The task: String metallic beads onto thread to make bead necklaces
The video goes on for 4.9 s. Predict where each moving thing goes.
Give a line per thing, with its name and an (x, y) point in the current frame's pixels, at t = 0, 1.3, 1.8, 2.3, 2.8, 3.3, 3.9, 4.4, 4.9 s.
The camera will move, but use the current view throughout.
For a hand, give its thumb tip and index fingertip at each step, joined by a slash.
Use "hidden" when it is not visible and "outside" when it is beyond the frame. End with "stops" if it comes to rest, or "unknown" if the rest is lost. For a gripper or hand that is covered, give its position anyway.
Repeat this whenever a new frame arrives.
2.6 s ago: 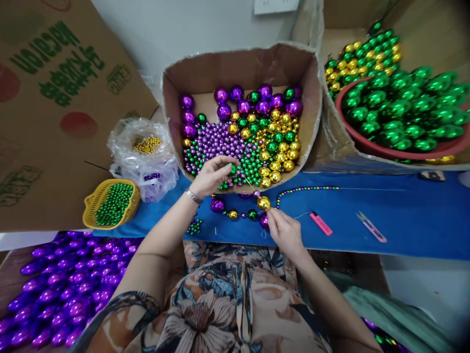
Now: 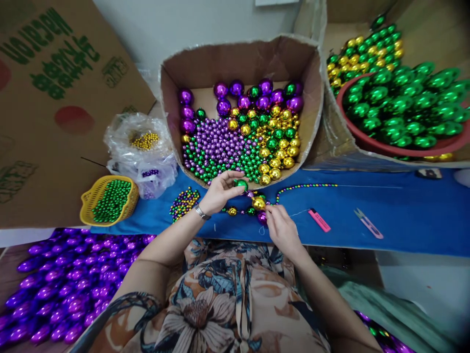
long beading needle with thread: (251, 195) (271, 192) (271, 191) (261, 191) (259, 193) (260, 194) (288, 207) (302, 199) (399, 195)
medium green bead: (242, 186) (267, 184) (266, 183) (256, 183) (254, 185) (254, 186) (287, 205) (291, 210) (296, 215)
medium gold bead: (258, 204) (275, 201) (276, 200) (268, 201) (266, 204) (267, 205) (288, 216) (283, 215) (279, 214)
small gold bead: hidden hidden hidden (247, 165) (242, 169) (245, 171) hidden hidden (313, 219)
left hand: (246, 189)/(244, 177) (258, 143)/(261, 143) (263, 138)/(268, 135) (246, 163)/(247, 161) (242, 166)/(244, 162) (245, 168)/(246, 168) (291, 199)/(288, 197) (311, 194)/(310, 193) (270, 223)/(276, 205)
right hand: (268, 214)/(263, 209) (278, 212)/(276, 212) (280, 210)/(277, 209) (275, 212)/(271, 211) (274, 214)/(270, 213) (276, 215)/(271, 214) (290, 219)/(292, 213) (294, 211)/(286, 205) (364, 212)/(344, 205)

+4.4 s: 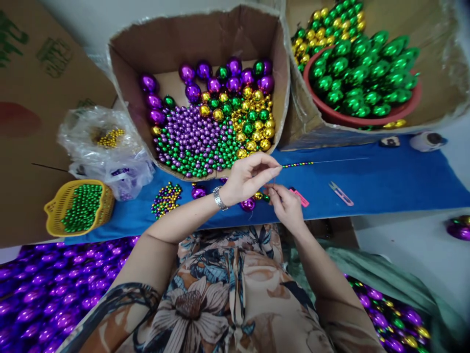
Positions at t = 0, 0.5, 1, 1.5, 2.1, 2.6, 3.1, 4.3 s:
long beading needle with thread: (275, 177) (354, 160) (408, 165) (415, 172) (266, 178) (238, 183) (232, 177) (237, 181)
medium green bead: (271, 191) (275, 195) (262, 195) stops
medium gold bead: (263, 197) (259, 196) (242, 198) stops
small gold bead: hidden (286, 195) (273, 194) stops
large purple bead: (148, 83) (148, 83) (148, 83) (148, 83) (148, 83) (148, 83) (213, 151) (219, 162)
left hand: (279, 170)/(279, 170) (252, 207)/(257, 189) (224, 205)/(240, 194) (224, 203)/(233, 192) (173, 119)/(171, 109) (176, 115)/(170, 108) (202, 143)/(206, 144) (223, 168)/(213, 149)
right hand: (271, 191)/(264, 186) (327, 181)/(312, 178) (382, 172)/(370, 173) (409, 173)/(393, 171) (269, 195)/(263, 189) (247, 198)/(240, 191) stops

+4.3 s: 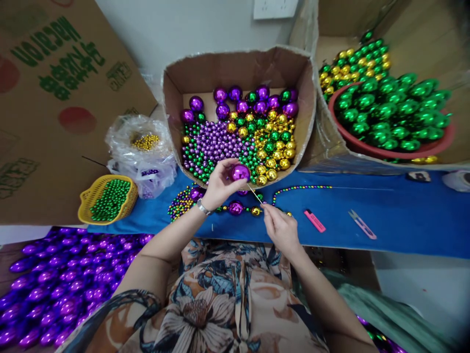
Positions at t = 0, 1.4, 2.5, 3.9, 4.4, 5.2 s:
long beading needle with thread: (255, 195) (255, 189) (261, 218) (467, 204) (352, 173) (254, 186)
large purple bead: (241, 175) (264, 200) (261, 218) hidden hidden (243, 228)
small green bead: hidden (244, 173) (255, 209) (285, 220) (274, 225) (256, 232)
medium gold bead: (186, 140) (186, 140) (186, 140) (186, 140) (186, 140) (210, 154)
left hand: (247, 181)/(238, 163) (244, 170)/(246, 168) (256, 209)/(256, 207) (289, 231)/(282, 220) (256, 235)/(258, 218) (200, 138)/(200, 133)
right hand: (266, 212)/(260, 205) (271, 214)/(266, 211) (266, 226)/(264, 226) (437, 207)/(410, 200) (333, 199)/(318, 192) (265, 205)/(257, 198)

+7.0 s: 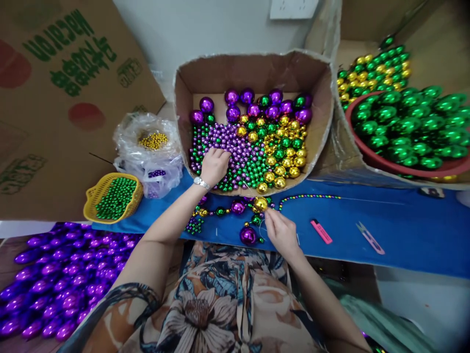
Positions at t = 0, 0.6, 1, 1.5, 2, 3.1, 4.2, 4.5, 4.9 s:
long beading needle with thread: (253, 193) (253, 194) (258, 192) (270, 188) (274, 188) (261, 190) (271, 192) (274, 192) (276, 193)
medium gold bead: (261, 204) (261, 205) (266, 202) (279, 202) (282, 202) (270, 204) (278, 202) (279, 203) (282, 202)
small light purple bead: hidden (244, 177) (259, 188) (272, 191) (276, 190) (263, 193) (273, 194) (274, 194) (277, 193)
medium green bead: hidden hidden hidden hidden (282, 150) (256, 172) (269, 185) (271, 185) (274, 183)
left hand: (231, 159)/(234, 158) (244, 176)/(243, 173) (256, 183)/(253, 172) (274, 157)/(275, 151) (283, 156)/(284, 148) (253, 169)/(253, 169) (277, 154)/(278, 151) (280, 150)/(283, 152) (276, 148)/(278, 145)
right hand: (267, 215)/(261, 211) (268, 217)/(262, 213) (271, 214)/(266, 211) (282, 215)/(276, 211) (285, 215)/(279, 211) (275, 215)/(270, 212) (280, 213)/(277, 212) (282, 213)/(279, 212) (285, 214)/(281, 213)

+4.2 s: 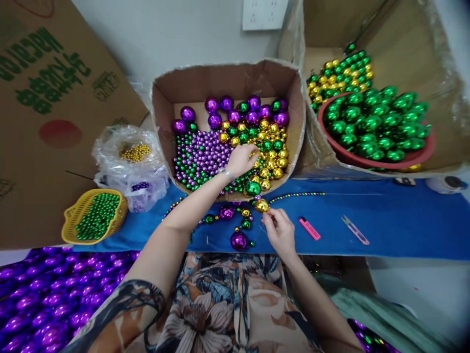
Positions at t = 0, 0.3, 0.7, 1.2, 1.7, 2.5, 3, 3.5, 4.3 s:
long beading needle with thread: (256, 195) (259, 195) (261, 196) (251, 198) (249, 200) (256, 202) (276, 215) (281, 219) (321, 199)
medium gold bead: (262, 205) (264, 205) (266, 205) (257, 208) (256, 209) (262, 213) (268, 228) (268, 233) (267, 238)
medium green bead: (253, 188) (255, 189) (257, 187) (246, 189) (244, 191) (252, 195) (270, 222) hidden hidden
small gold bead: hidden hidden (257, 153) (238, 175) (237, 177) (246, 185) hidden hidden (283, 223)
left hand: (259, 157)/(260, 155) (262, 154)/(265, 155) (256, 152)/(258, 149) (238, 172)/(235, 171) (236, 176)/(236, 172) (251, 189)/(246, 182) (279, 215)/(278, 215) (281, 216)/(284, 214) (282, 226)/(285, 228)
right hand: (266, 215)/(263, 215) (268, 215)/(266, 214) (270, 216)/(267, 215) (264, 219)/(260, 217) (263, 221)/(259, 219) (266, 223)/(267, 218) (281, 225)/(276, 216) (278, 224)/(273, 220) (305, 213)/(301, 211)

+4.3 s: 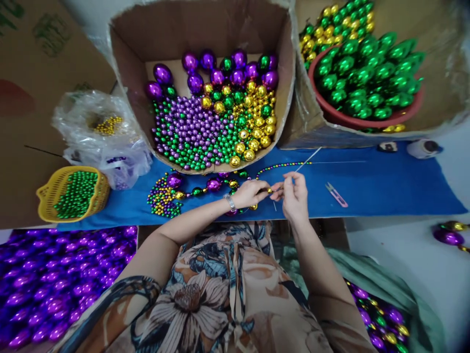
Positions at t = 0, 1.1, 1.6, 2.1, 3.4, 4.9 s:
long beading needle with thread: (305, 162) (367, 150) (377, 154) (347, 151) (380, 147) (356, 154)
medium gold bead: (253, 206) hidden (250, 200) (237, 194) hidden hidden
small light purple bead: hidden hidden (259, 198) (245, 193) hidden hidden
medium green bead: hidden (265, 202) (269, 194) (254, 191) hidden (253, 196)
small gold bead: (269, 190) (274, 199) (278, 192) (262, 191) (268, 195) (262, 197)
left hand: (268, 194)/(271, 195) (253, 206)/(258, 193) (242, 215)/(238, 193) (231, 205)/(222, 188) (270, 199)/(265, 194) (252, 184)/(250, 177)
right hand: (289, 177)/(286, 177) (345, 167)/(334, 168) (353, 170)/(344, 169) (323, 170)/(316, 169) (348, 167)/(337, 168) (316, 181)/(307, 174)

